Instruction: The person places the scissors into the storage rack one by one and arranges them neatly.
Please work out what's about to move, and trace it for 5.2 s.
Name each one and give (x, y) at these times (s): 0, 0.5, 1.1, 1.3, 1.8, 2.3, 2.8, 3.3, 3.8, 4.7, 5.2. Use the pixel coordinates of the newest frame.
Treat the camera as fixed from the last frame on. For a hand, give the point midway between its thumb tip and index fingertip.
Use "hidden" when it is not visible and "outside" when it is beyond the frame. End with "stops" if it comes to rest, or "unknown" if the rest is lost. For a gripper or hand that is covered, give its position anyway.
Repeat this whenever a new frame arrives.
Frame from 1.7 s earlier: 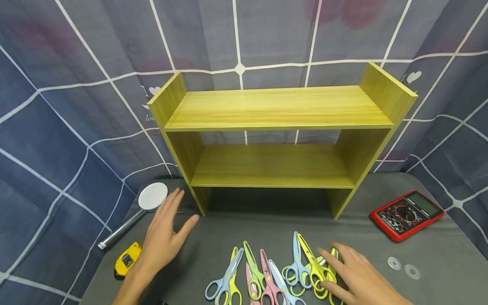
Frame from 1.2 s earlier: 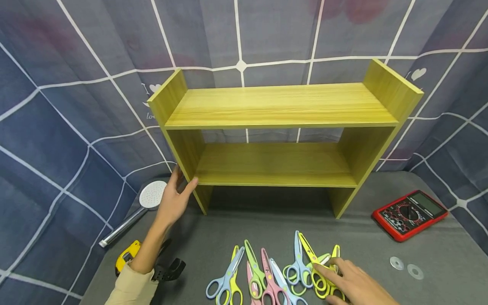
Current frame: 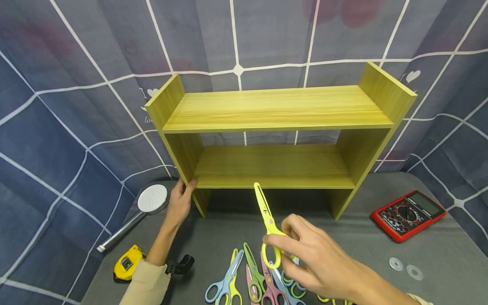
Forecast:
yellow craft scissors: (272, 229) (226, 144) (202, 112) (192, 115) stops
blue craft scissors: (291, 280) (291, 280) (291, 280) (291, 280) (291, 280) (291, 280) (291, 280) (302, 267) (300, 267) (260, 175) (228, 122)
right hand: (274, 249) (228, 156) (196, 109) (187, 109) (187, 118) (236, 215) (281, 274) (296, 293) (295, 292) (261, 193) (223, 120)

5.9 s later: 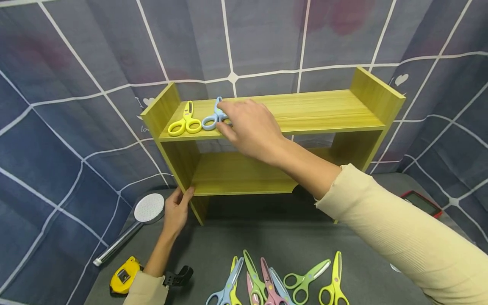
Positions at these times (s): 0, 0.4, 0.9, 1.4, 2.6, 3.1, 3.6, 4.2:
pink craft scissors: (269, 288) (269, 288) (269, 288) (271, 284) (269, 228) (266, 130) (256, 113) (250, 115)
right hand: (215, 121) (219, 145) (249, 275) outside (269, 254) (266, 144) (251, 107) (250, 118)

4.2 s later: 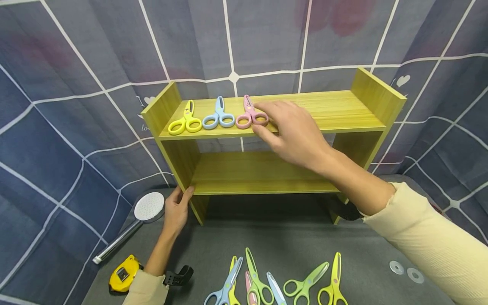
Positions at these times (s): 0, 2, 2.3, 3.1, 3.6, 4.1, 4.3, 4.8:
light blue craft scissors: (279, 294) hidden (291, 233) (297, 119) (287, 112) stops
green craft scissors: (307, 284) (307, 284) (307, 284) (307, 284) (307, 284) (307, 284) (307, 284) (314, 277)

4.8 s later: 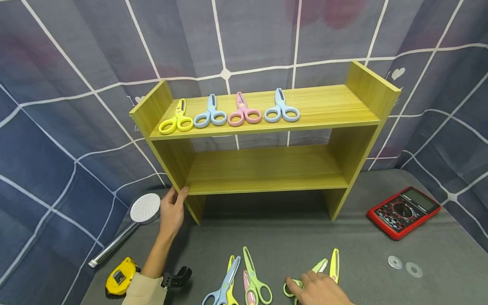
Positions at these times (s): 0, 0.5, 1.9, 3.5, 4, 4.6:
green craft scissors: (310, 275) (299, 280) (343, 141) (319, 106) stops
yellow craft scissors: (334, 268) (334, 268) (334, 268) (334, 268) (331, 275) (317, 275)
right hand: (290, 299) outside (362, 148) (310, 253) (319, 304) (309, 301)

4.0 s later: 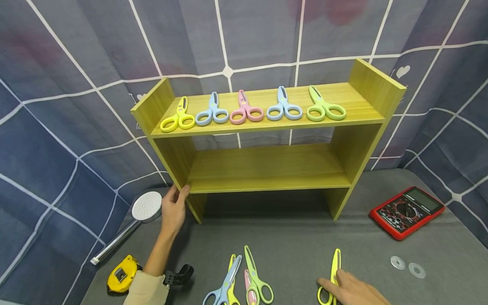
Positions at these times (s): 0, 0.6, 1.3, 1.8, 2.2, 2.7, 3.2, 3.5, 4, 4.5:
yellow craft scissors: (334, 276) (320, 275) (246, 201) (220, 178) (209, 176) stops
right hand: outside (310, 301) (240, 217) (215, 185) (205, 186) (223, 235) (252, 304) outside outside (258, 298)

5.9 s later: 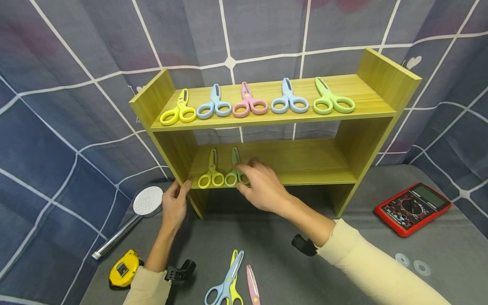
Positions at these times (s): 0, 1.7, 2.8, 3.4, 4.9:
pink craft scissors: (254, 290) (258, 282) (262, 170) stops
blue craft scissors: (226, 283) (226, 283) (226, 283) (226, 283) (242, 262)
right hand: (232, 178) outside (258, 180) (232, 228) (231, 288)

